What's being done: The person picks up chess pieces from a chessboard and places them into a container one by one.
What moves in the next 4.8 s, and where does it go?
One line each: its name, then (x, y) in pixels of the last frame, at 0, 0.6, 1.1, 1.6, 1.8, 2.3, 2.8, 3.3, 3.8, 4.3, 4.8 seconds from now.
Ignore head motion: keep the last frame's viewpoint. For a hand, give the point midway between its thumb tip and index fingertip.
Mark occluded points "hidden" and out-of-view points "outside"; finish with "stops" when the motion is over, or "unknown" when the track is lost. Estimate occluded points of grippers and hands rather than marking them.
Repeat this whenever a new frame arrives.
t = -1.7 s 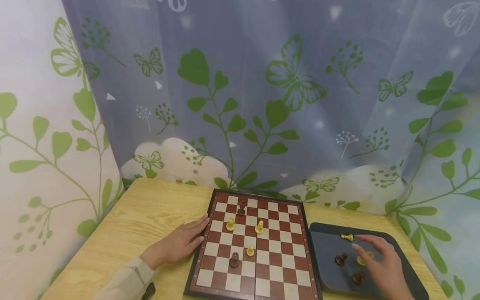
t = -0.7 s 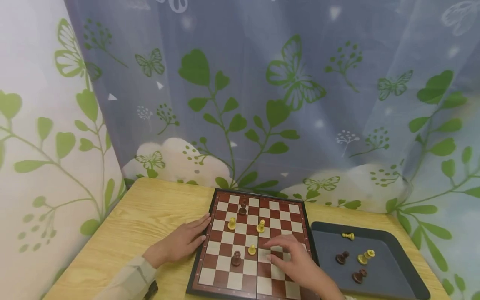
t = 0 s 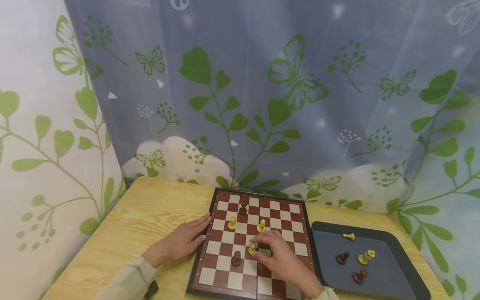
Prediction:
small yellow chess pawn: (252, 249) (253, 250) (253, 253) (258, 249) (262, 249) (276, 251) (295, 248) (323, 246) (339, 247) (357, 244) (362, 245)
right hand: (249, 243) (250, 245) (252, 246) (256, 244) (259, 244) (274, 245) (293, 242) (319, 240) (336, 238) (353, 235) (357, 236)

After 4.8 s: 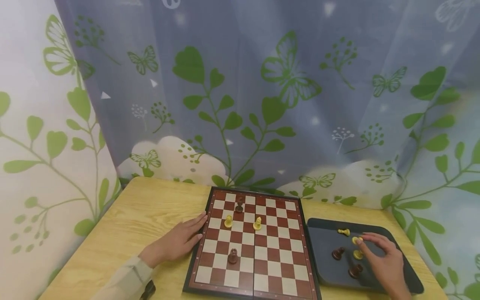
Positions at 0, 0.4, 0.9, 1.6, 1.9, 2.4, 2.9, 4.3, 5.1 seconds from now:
small yellow chess pawn: (357, 241) (355, 243) (355, 246) (356, 259) stops
yellow chess bishop: (257, 223) (257, 223) (257, 223) (257, 223) (257, 223) (257, 223) (257, 223) (257, 220) (279, 220)
right hand: (352, 232) (350, 234) (347, 237) (346, 238) (345, 235) (320, 226) (278, 218) (256, 216) (277, 214)

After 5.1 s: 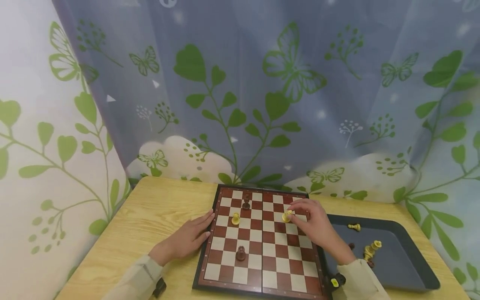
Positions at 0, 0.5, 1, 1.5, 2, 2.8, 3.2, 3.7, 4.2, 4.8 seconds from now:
yellow chess bishop: (287, 217) (322, 220) (353, 228) (368, 236) (384, 240) (399, 251) (400, 254) (400, 255) stops
right hand: (285, 210) (319, 214) (349, 222) (363, 227) (379, 232) (393, 240) (393, 240) (394, 244) stops

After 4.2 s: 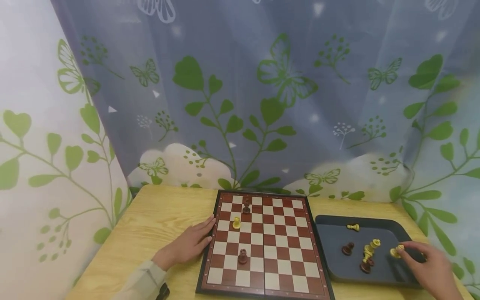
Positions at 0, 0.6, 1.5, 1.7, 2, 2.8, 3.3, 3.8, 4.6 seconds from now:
right hand: (390, 241) (390, 243) (387, 241) (379, 238) (365, 237) (313, 233) (279, 237) (252, 244) (241, 246)

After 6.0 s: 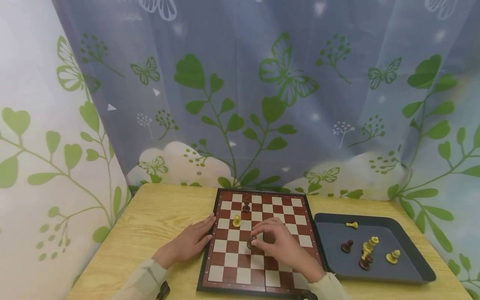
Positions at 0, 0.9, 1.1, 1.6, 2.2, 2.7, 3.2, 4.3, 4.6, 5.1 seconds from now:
dark brown chess bishop: (251, 242) (273, 243) (280, 243) (293, 243) (307, 242) (318, 242) (328, 242) (339, 243) (339, 245) (339, 248)
right hand: (251, 234) (271, 233) (278, 233) (290, 233) (304, 233) (316, 232) (325, 233) (334, 235) (335, 237) (334, 241)

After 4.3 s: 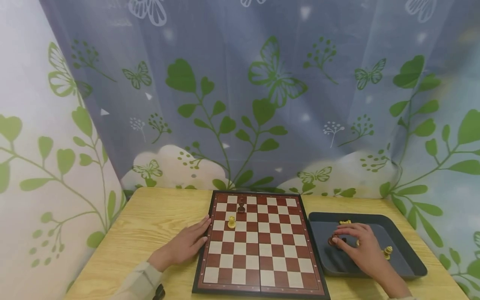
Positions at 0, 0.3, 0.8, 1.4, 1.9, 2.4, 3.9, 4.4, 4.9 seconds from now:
right hand: (328, 233) (329, 235) (328, 239) (328, 235) (321, 229) (304, 225) (240, 216) (233, 215) (231, 216)

